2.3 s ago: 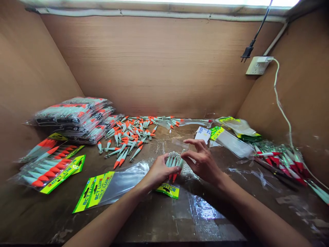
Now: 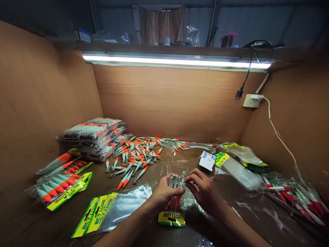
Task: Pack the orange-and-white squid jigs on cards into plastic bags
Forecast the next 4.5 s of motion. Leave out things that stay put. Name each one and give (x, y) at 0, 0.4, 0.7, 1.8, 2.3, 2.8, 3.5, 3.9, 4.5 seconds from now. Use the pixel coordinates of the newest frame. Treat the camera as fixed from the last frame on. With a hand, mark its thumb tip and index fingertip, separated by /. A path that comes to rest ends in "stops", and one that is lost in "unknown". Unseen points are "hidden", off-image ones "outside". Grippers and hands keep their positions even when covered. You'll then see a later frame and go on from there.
clear bag of squid jigs with yellow header: (174, 199) (173, 199) (174, 200) (177, 202) (183, 199) (184, 198) (183, 201) (183, 200) (180, 202)
left hand: (185, 190)/(179, 181) (185, 192)/(179, 181) (185, 193)/(180, 183) (178, 193)/(180, 179) (184, 207)/(186, 192) (184, 202)/(185, 187) (187, 213)/(189, 189) (187, 212)/(190, 186) (181, 204)/(182, 187)
right hand: (189, 183)/(187, 184) (190, 184)/(189, 184) (190, 183)/(189, 184) (190, 185)/(191, 187) (193, 189)/(192, 191) (194, 189)/(199, 196) (196, 198)/(202, 206) (195, 196)/(205, 207) (196, 201)/(204, 210)

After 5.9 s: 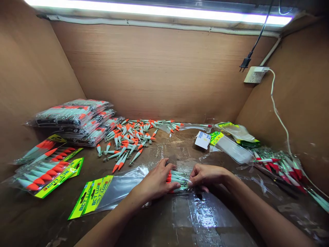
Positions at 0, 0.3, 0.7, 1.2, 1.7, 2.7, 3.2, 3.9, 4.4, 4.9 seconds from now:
clear bag of squid jigs with yellow header: (176, 180) (175, 179) (176, 178) (175, 178) (176, 177) (175, 178) (176, 179) (169, 181) (169, 178) (172, 174)
left hand: (178, 186)/(176, 168) (177, 191)/(178, 168) (177, 187)/(178, 167) (176, 177)/(176, 174) (175, 177)/(176, 170) (184, 190)/(180, 163) unknown
right hand: (190, 185)/(199, 187) (190, 182)/(193, 183) (191, 185)/(188, 178) (192, 185)/(190, 182) (192, 185)/(191, 183) (190, 181)/(190, 180) (184, 169)/(187, 175) (182, 169)/(182, 171) (193, 152)/(193, 143) (179, 165)/(179, 167)

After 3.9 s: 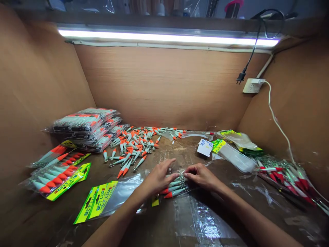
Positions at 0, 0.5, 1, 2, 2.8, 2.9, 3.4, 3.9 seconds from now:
clear bag of squid jigs with yellow header: (173, 187) (173, 184) (175, 179) (177, 184) (180, 182) stops
left hand: (176, 175)/(176, 158) (180, 170)/(178, 170) (179, 169)/(176, 169) (187, 176)/(183, 179) (187, 177)/(185, 179) (187, 176)/(186, 178) (182, 172)/(178, 176) (181, 172)/(174, 176)
right hand: (185, 175)/(185, 178) (195, 159)/(195, 149) (182, 171)/(182, 173) (187, 164)/(188, 168) (189, 161)/(187, 165) (191, 159)/(190, 165) (190, 159)/(189, 164) (190, 160)/(186, 163)

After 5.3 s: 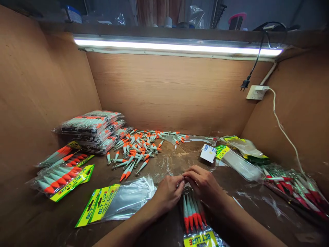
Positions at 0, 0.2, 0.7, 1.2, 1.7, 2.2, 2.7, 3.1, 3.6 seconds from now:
clear bag of squid jigs with yellow header: (194, 216) (195, 218) (197, 223) (194, 203) (190, 204) (189, 207) (185, 211) (187, 215) (186, 217)
left hand: (184, 182)/(187, 188) (182, 185)/(184, 191) (184, 188)/(183, 196) (185, 173)/(190, 175) (182, 170)/(187, 173) (185, 179)/(183, 182) (182, 183)/(182, 185) (184, 205)/(185, 168) (184, 202)/(186, 186)
right hand: (188, 178)/(184, 178) (188, 179)/(185, 178) (188, 180)/(188, 181) (214, 149)/(210, 151) (211, 164)/(206, 158) (191, 180)/(190, 182) (190, 185)/(186, 180) (191, 187)/(188, 187) (193, 189)/(188, 190)

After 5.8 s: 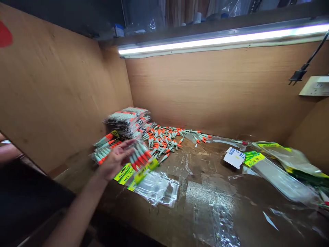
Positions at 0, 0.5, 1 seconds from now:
clear bag of squid jigs with yellow header: (140, 159) (85, 158) (118, 157)
left hand: (135, 150)/(136, 142) (81, 158)/(71, 148) (104, 174)/(118, 156)

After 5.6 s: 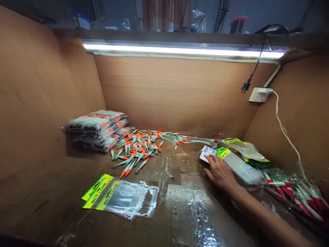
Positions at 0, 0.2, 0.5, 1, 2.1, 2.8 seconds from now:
white card with blue writing: (208, 154) (207, 150) (183, 167) (176, 175) (163, 164) (170, 165)
right hand: (207, 168)/(205, 157) (211, 155)/(209, 151) (189, 162)/(189, 164) (175, 142)/(178, 142) (172, 162)/(171, 162) (180, 141)/(183, 142)

